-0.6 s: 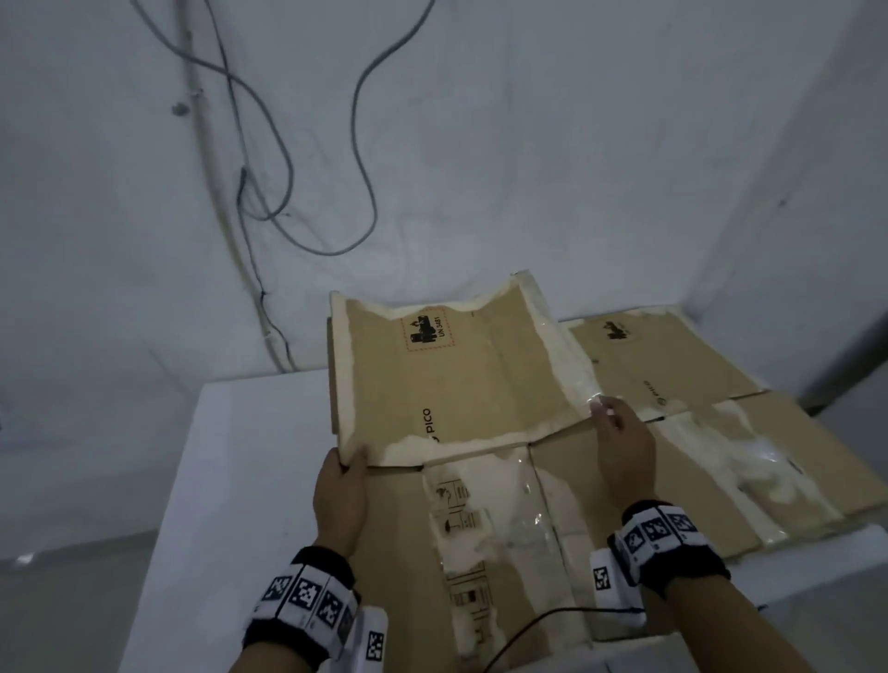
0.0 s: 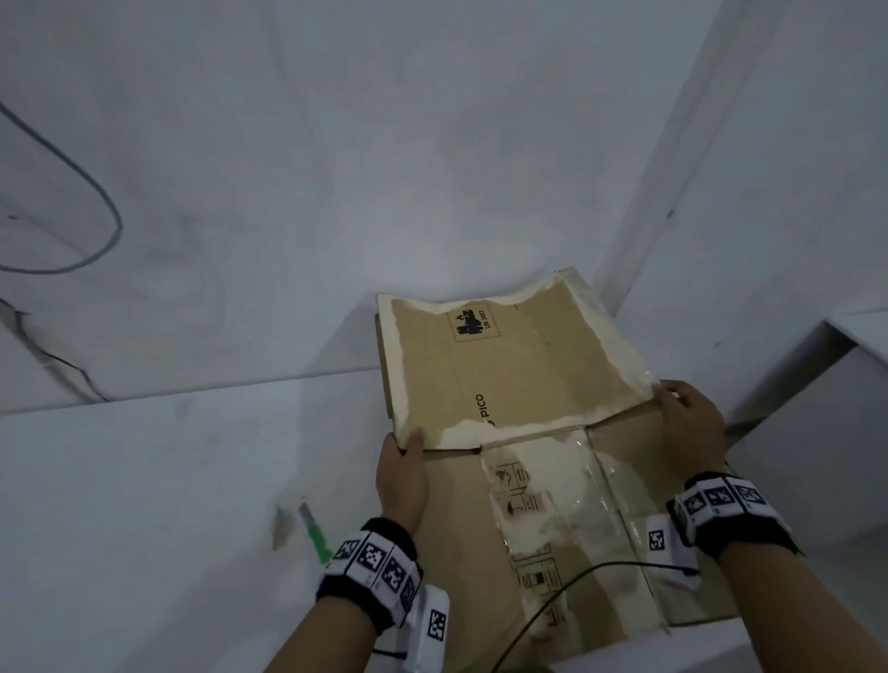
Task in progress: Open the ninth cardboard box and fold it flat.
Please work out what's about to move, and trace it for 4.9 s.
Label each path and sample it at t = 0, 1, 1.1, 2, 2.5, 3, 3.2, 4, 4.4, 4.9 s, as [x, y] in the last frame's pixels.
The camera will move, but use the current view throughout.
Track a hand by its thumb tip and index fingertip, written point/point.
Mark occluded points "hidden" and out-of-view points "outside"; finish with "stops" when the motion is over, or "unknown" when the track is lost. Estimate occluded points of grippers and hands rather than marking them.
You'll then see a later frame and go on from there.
flattened brown cardboard box: [530, 441] [565, 456] [563, 457] [540, 498] [544, 514] [541, 532] [543, 539] [532, 419] [539, 426] [528, 402]
stack of flattened cardboard boxes: hidden hidden hidden [545, 496] [550, 512] [548, 530] [551, 538] [548, 370] [558, 369] [548, 342]
left hand: [417, 428]/[417, 425] [475, 462]/[450, 465] [476, 462]/[439, 469] [452, 454]/[415, 489] [471, 466]/[437, 491] [462, 491]/[430, 506] [462, 502]/[429, 505] [441, 420]/[400, 364] [431, 428]/[395, 364] [426, 371]/[389, 332]
right hand: [661, 387]/[652, 391] [647, 409]/[653, 430] [647, 420]/[667, 421] [634, 417]/[636, 446] [616, 446]/[612, 463] [607, 452]/[608, 463] [607, 451]/[609, 466] [657, 362]/[628, 337] [684, 373]/[628, 339] [657, 340]/[621, 308]

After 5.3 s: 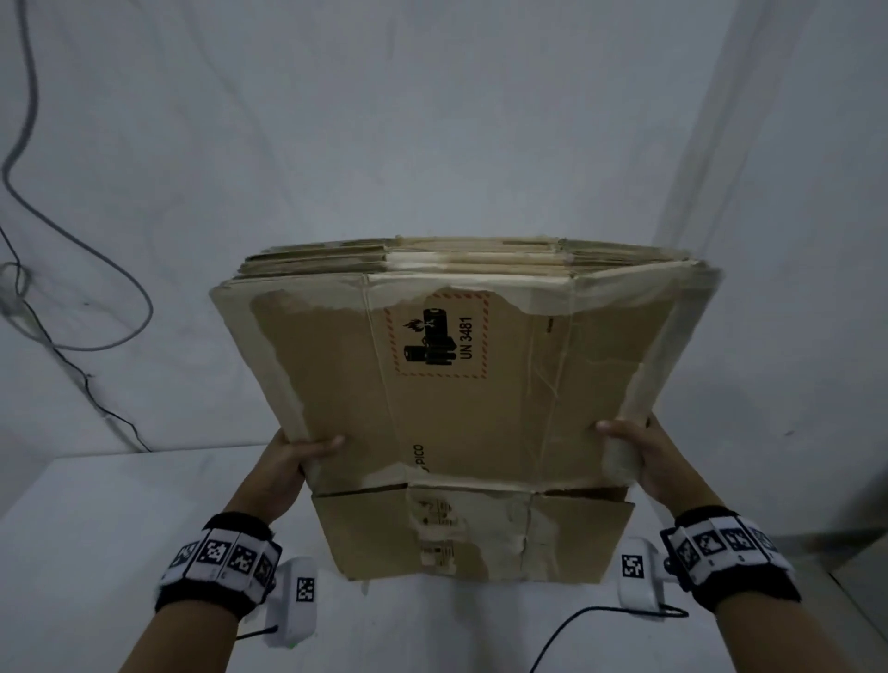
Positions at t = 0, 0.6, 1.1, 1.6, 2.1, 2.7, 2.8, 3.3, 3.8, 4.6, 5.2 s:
flattened brown cardboard box: [469, 487] [467, 473] [466, 472] [413, 520] outside outside outside outside outside outside outside
stack of flattened cardboard boxes: [469, 427] [468, 413] [471, 415] [413, 494] outside outside outside outside outside outside outside
left hand: [343, 450]/[345, 406] [362, 416]/[358, 381] [363, 423]/[349, 394] [279, 449]/[259, 427] outside outside outside outside outside outside outside
right hand: [595, 433]/[591, 396] [586, 416]/[577, 399] [581, 421]/[593, 399] [525, 405]/[531, 397] [163, 554]/[193, 563] outside outside outside outside outside outside

